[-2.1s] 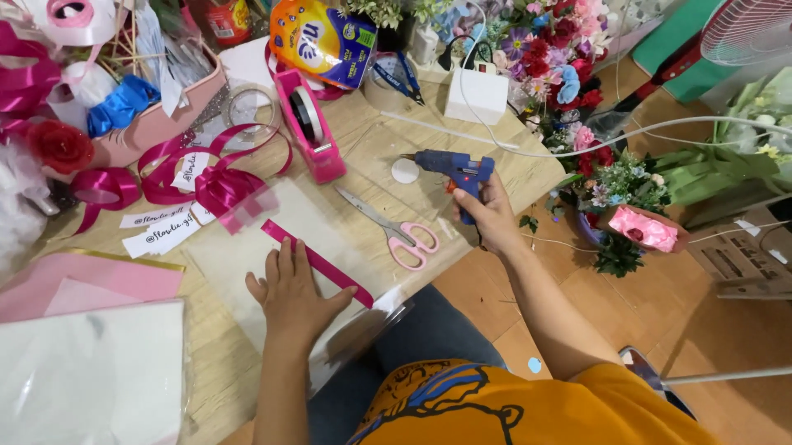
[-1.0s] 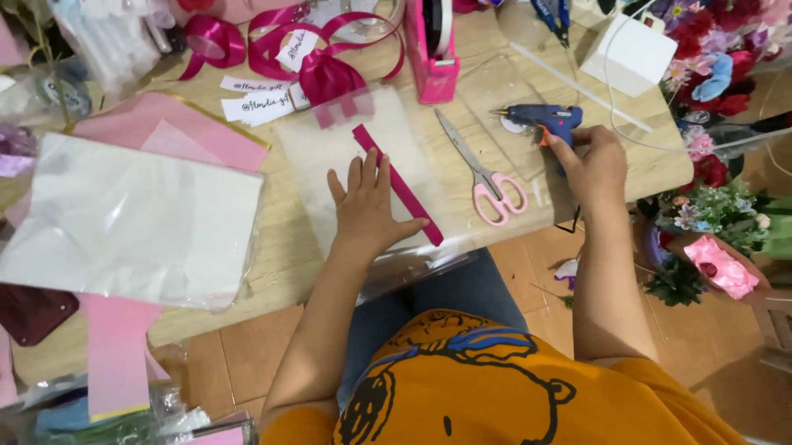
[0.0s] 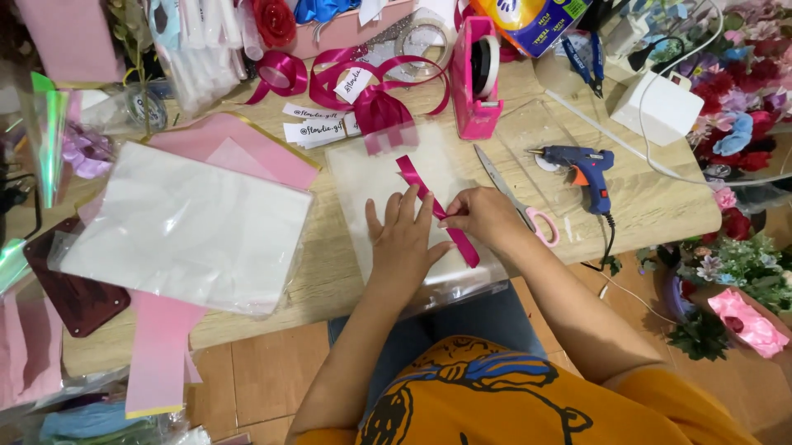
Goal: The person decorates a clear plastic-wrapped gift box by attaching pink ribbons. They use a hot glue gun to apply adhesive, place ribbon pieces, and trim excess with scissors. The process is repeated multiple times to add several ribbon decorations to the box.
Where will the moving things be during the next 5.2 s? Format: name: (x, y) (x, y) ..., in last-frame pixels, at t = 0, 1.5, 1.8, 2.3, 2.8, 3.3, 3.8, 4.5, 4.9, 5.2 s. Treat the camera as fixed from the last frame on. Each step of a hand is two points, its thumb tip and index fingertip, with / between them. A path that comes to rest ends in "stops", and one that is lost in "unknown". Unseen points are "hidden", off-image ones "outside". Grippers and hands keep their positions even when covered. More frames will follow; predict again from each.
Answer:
short magenta ribbon strip: (438, 211) (448, 205) (454, 222) (444, 214) (419, 183) (389, 110) (383, 108) (375, 110) stops
left hand: (449, 243)/(427, 196) (426, 212)/(430, 205) (429, 229)/(435, 223) (426, 239)/(426, 232) (387, 188)/(390, 188) (367, 130)/(355, 119) (376, 138)/(374, 116) (367, 137)/(363, 104) stops
right hand: (444, 225)/(451, 219) (467, 223)/(472, 209) (480, 245)/(479, 229) (477, 229)/(454, 215) (446, 186)/(448, 178) (418, 128)/(418, 126) (398, 122)/(392, 97) (390, 128)/(385, 117) stops

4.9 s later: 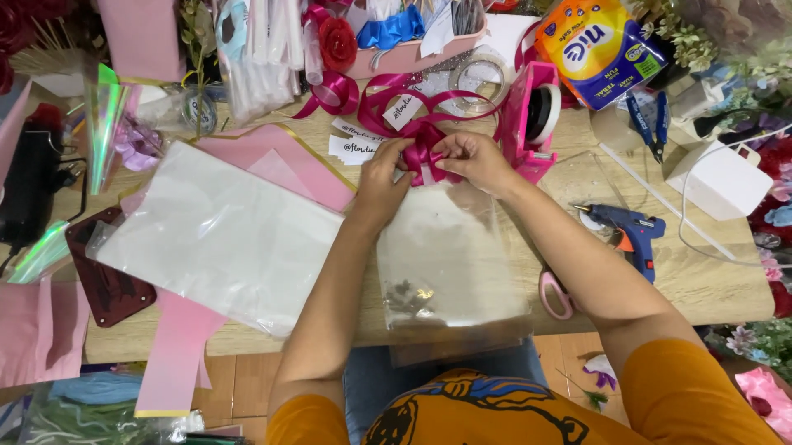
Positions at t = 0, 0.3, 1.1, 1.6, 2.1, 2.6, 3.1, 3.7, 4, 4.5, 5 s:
clear plastic bag: (448, 260) (448, 260) (448, 260) (448, 260) (448, 260) (448, 260) (448, 260) (441, 255) (437, 257) (439, 265) (438, 272)
left hand: (413, 174)/(414, 139) (414, 176)/(412, 139) (412, 172)/(411, 135) (425, 207)/(424, 179) (427, 209)/(422, 178) (426, 210)/(423, 178) (402, 214)/(387, 186) (384, 332)/(376, 334) (398, 352)/(391, 356) (394, 358)/(397, 365) (399, 361)/(392, 379)
right hand: (436, 170)/(434, 150) (433, 168)/(435, 150) (434, 165)/(441, 147) (448, 191)/(435, 171) (445, 193)/(434, 175) (444, 196)/(432, 174) (481, 209)/(475, 172) (519, 309)/(509, 292) (472, 327)/(460, 315) (416, 325)/(409, 309) (377, 301)/(383, 272)

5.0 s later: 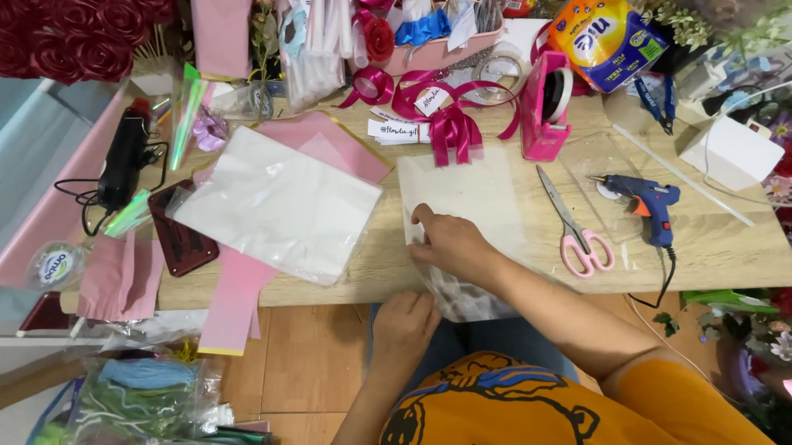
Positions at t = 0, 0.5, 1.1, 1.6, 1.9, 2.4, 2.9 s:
clear plastic bag: (467, 229) (472, 231) (497, 220) (473, 225) stops
left hand: (433, 299)/(427, 314) (428, 286)/(426, 276) (441, 222)/(418, 196) (442, 242)/(441, 211) (470, 262)/(454, 226) (407, 223)/(410, 214) (474, 120)/(481, 123)
right hand: (413, 249)/(418, 226) (457, 212)/(443, 192) (558, 186)/(559, 159) (520, 235)/(517, 216) (539, 234)/(540, 213) (649, 222)/(643, 215) (621, 226)/(617, 218)

